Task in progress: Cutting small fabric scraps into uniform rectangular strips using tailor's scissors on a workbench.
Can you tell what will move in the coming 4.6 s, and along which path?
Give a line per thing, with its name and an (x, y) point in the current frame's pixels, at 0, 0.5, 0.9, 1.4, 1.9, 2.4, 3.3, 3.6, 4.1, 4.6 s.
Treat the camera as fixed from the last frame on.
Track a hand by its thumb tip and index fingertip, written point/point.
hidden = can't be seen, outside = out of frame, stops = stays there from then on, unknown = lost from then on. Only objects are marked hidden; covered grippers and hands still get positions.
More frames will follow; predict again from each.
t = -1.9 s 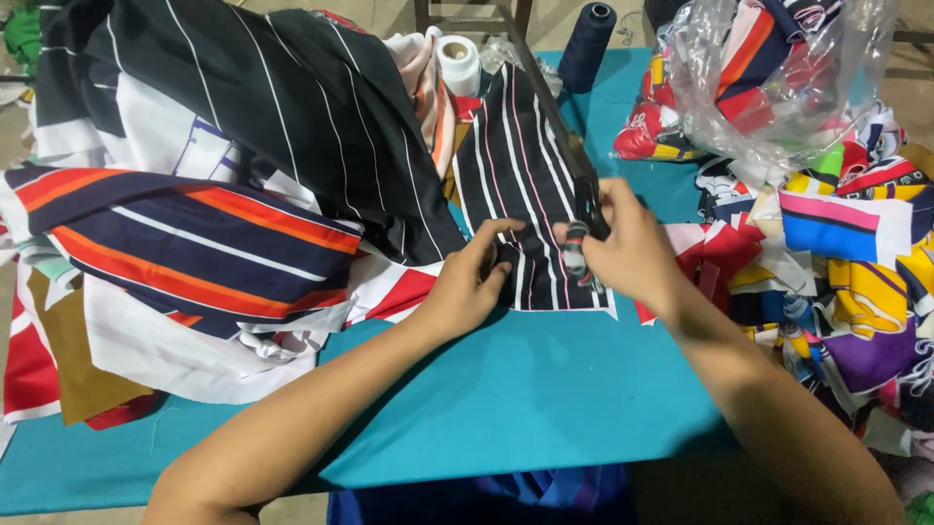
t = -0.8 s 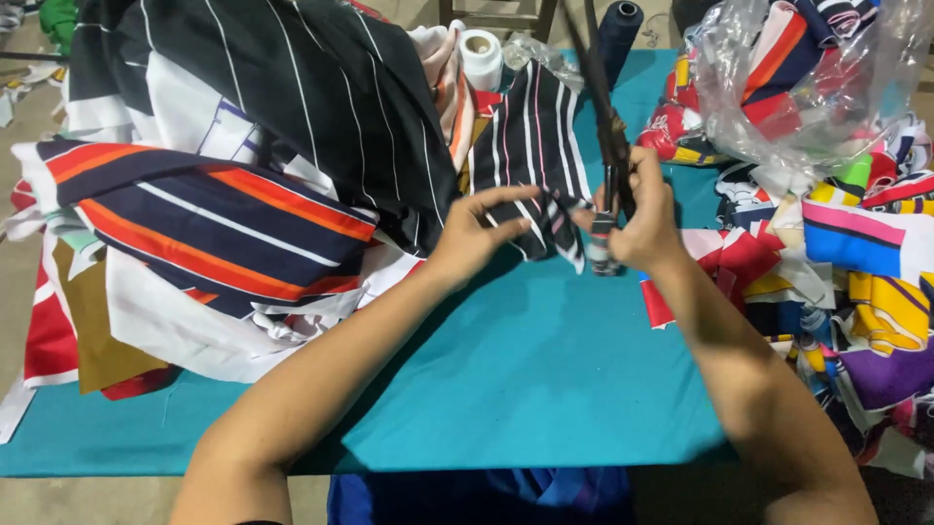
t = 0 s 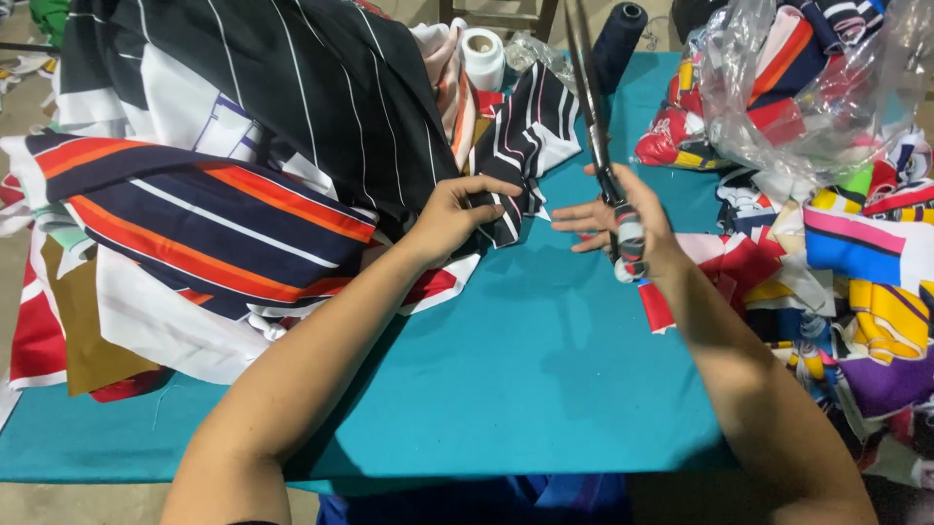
large tailor's scissors with wrapped handle: (603, 163) (577, 163) (570, 160) (573, 160) (549, 171) (544, 170) (579, 156) (589, 148) stops
black fabric scrap with white and pink stripes: (522, 149) (520, 151) (518, 152) (519, 151) (519, 153) (521, 155) (528, 167) stops
left hand: (504, 207)/(520, 182) (501, 209)/(520, 184) (500, 207)/(517, 182) (498, 210)/(511, 172) (513, 216)/(523, 168) (511, 214)/(523, 174) (514, 220)/(542, 210) (509, 220)/(538, 210) (511, 222)/(535, 201) (512, 221)/(534, 201)
right hand: (584, 213)/(576, 170) (562, 222)/(568, 176) (553, 229)/(565, 175) (553, 227)/(570, 174) (532, 246)/(564, 176) (537, 243)/(565, 181) (550, 226)/(595, 165) (559, 212)/(602, 160) (552, 218)/(598, 161) (560, 219)/(605, 162)

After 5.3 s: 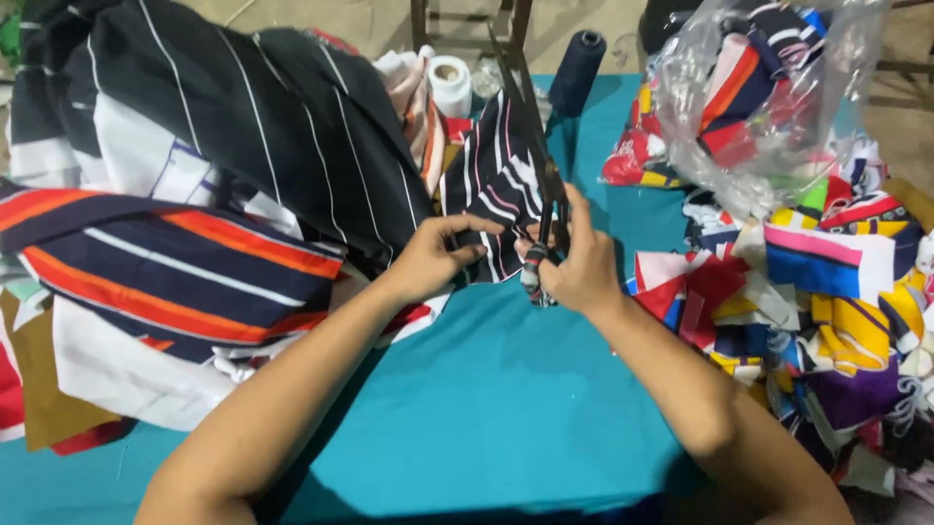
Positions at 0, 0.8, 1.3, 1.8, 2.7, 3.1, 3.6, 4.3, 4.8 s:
large tailor's scissors with wrapped handle: (547, 178) (554, 170) (571, 315) (543, 370) (527, 337) (519, 339) stops
left hand: (483, 251)/(502, 228) (491, 259)/(510, 244) (490, 236)/(496, 205) (477, 240)/(480, 197) (485, 263)/(483, 188) (486, 264)/(484, 190) (491, 273)/(489, 190) (492, 277)/(487, 189) (493, 283)/(484, 186)
right hand: (523, 242)/(561, 183) (550, 239)/(553, 176) (658, 394)/(552, 314) (582, 427)/(533, 375) (527, 386)/(512, 350) (520, 394)/(507, 351) (519, 384)/(509, 350) (510, 390)/(499, 350) (507, 389)/(501, 347)

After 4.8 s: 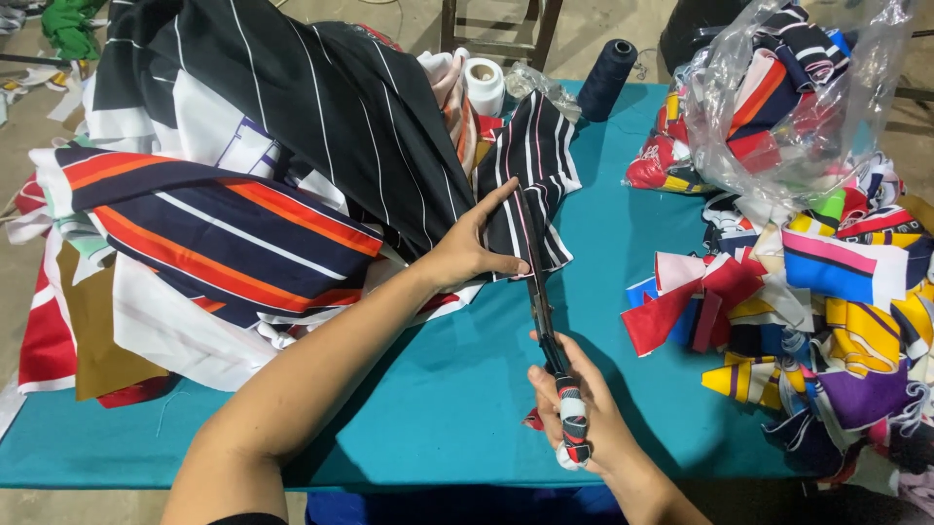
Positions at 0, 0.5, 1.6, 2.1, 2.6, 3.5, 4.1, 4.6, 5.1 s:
large tailor's scissors with wrapped handle: (543, 321) (546, 319) (557, 163) (594, 155) (548, 179) (582, 160) (587, 176) (587, 167) (603, 162)
black fabric scrap with white and pink stripes: (530, 178) (529, 178) (517, 185) (522, 187) (520, 186) (530, 184) (532, 186) (533, 186) (540, 197)
left hand: (524, 271)/(518, 180) (525, 250)/(520, 178) (504, 238)/(509, 180) (502, 220)/(519, 201) (488, 225)/(493, 163) (510, 232)/(521, 200) (510, 230)/(534, 210) (518, 239)/(537, 228) (528, 225)/(562, 205)
right hand: (534, 370)/(527, 334) (540, 375)/(534, 339) (566, 240)/(574, 165) (592, 230)/(614, 162) (547, 236)/(565, 184) (585, 227)/(605, 173) (557, 225)/(597, 178) (575, 230)/(603, 180) (574, 218)/(614, 179)

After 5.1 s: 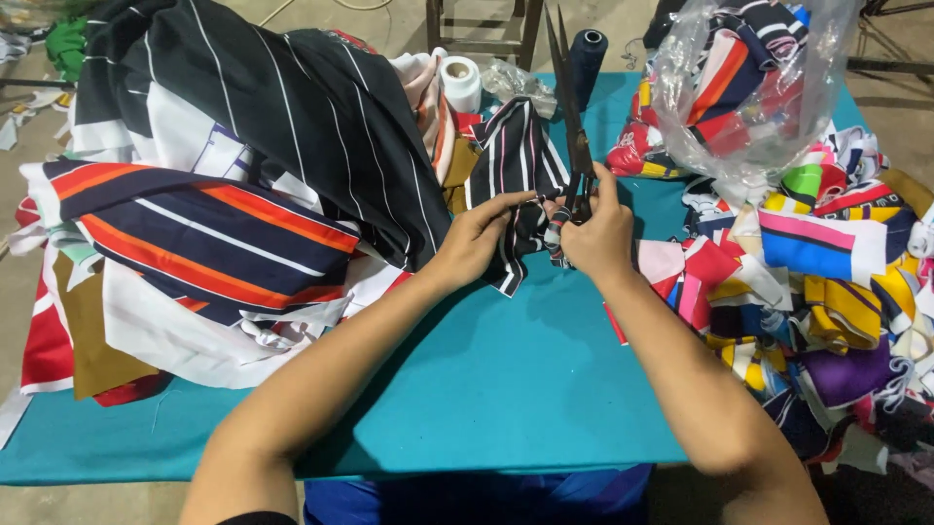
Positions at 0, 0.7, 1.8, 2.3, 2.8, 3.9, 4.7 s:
large tailor's scissors with wrapped handle: (578, 149) (557, 170) (545, 295) (527, 291) (525, 291) (614, 265) (542, 170)
black fabric scrap with white and pink stripes: (515, 187) (506, 189) (501, 178) (500, 182) (500, 182) (504, 185) (492, 186)
left hand: (501, 215)/(534, 193) (499, 215)/(505, 174) (494, 226)/(484, 159) (502, 232)/(481, 155) (506, 238)/(487, 158) (482, 185)/(493, 172) (475, 220)/(476, 251)
right hand: (553, 207)/(590, 166) (586, 213)/(553, 265) (581, 341)/(539, 307) (524, 335)/(514, 300) (516, 336)/(513, 298) (598, 346)/(625, 268) (533, 236)/(562, 170)

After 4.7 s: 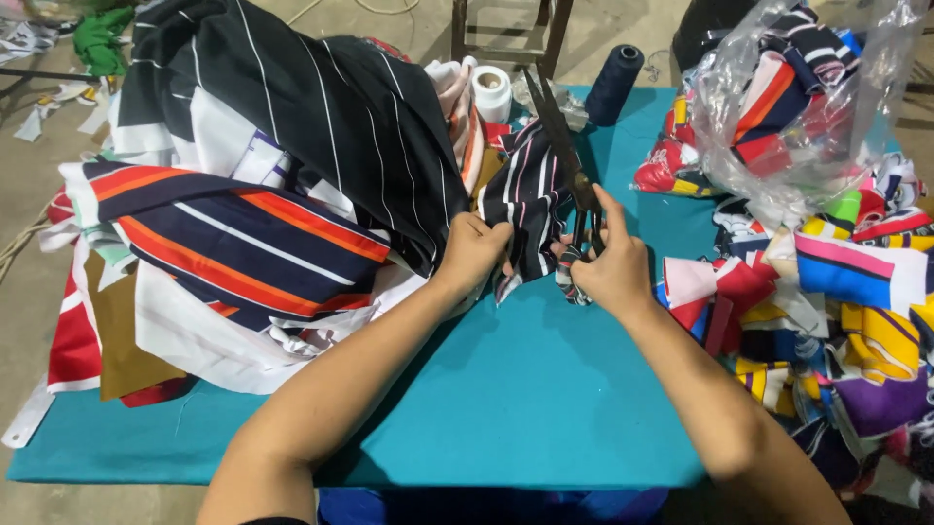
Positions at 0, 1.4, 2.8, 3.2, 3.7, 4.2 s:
large tailor's scissors with wrapped handle: (579, 187) (540, 217) (589, 188) (588, 149) (596, 143) (643, 129)
black fabric scrap with white and pink stripes: (528, 201) (546, 200) (550, 223) (552, 226) (559, 236) (559, 263)
left hand: (509, 234)/(509, 266) (518, 236)/(528, 204) (525, 248)/(499, 218) (526, 247)/(520, 232) (520, 277)/(563, 221) (532, 283)/(560, 289)
right hand: (566, 252)/(600, 188) (581, 289)/(560, 216) (563, 246)/(606, 190) (566, 216)/(608, 157) (564, 200)/(615, 151) (588, 179)/(649, 137)

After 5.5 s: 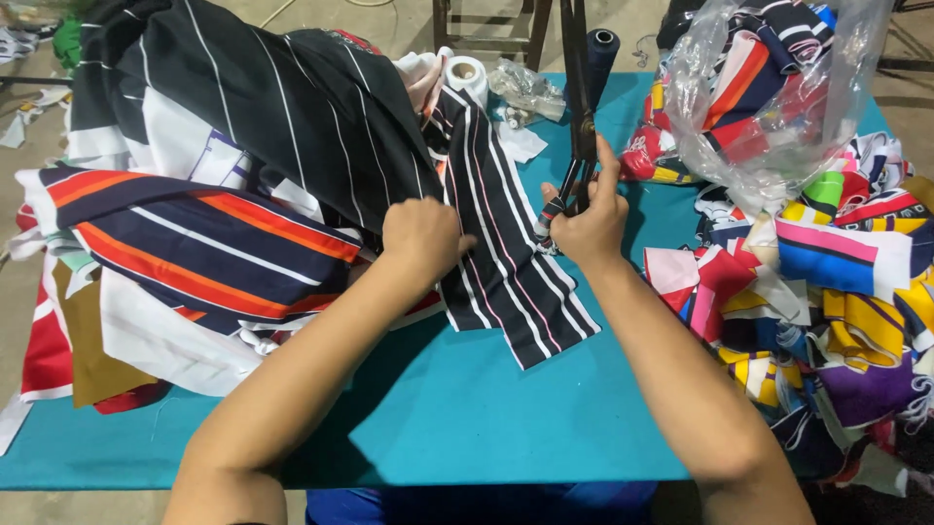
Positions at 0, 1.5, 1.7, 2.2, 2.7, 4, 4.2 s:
large tailor's scissors with wrapped handle: (584, 131) (558, 139) (530, 144) (534, 167) (540, 162) (574, 165) (555, 186)
black fabric scrap with white and pink stripes: (504, 241) (506, 233) (500, 227) (490, 214) (487, 211) (496, 219) (488, 213)
left hand: (465, 242)/(439, 230) (479, 239)/(506, 233) (471, 230)/(497, 222) (490, 248)/(494, 198) (497, 272)/(506, 230) (486, 253)/(493, 218) (491, 242)/(486, 186)
right hand: (544, 185)/(594, 135) (529, 197)/(573, 138) (500, 205)/(534, 147) (510, 227)/(548, 175) (514, 226)/(556, 166) (547, 233)/(587, 171) (532, 257)/(569, 189)

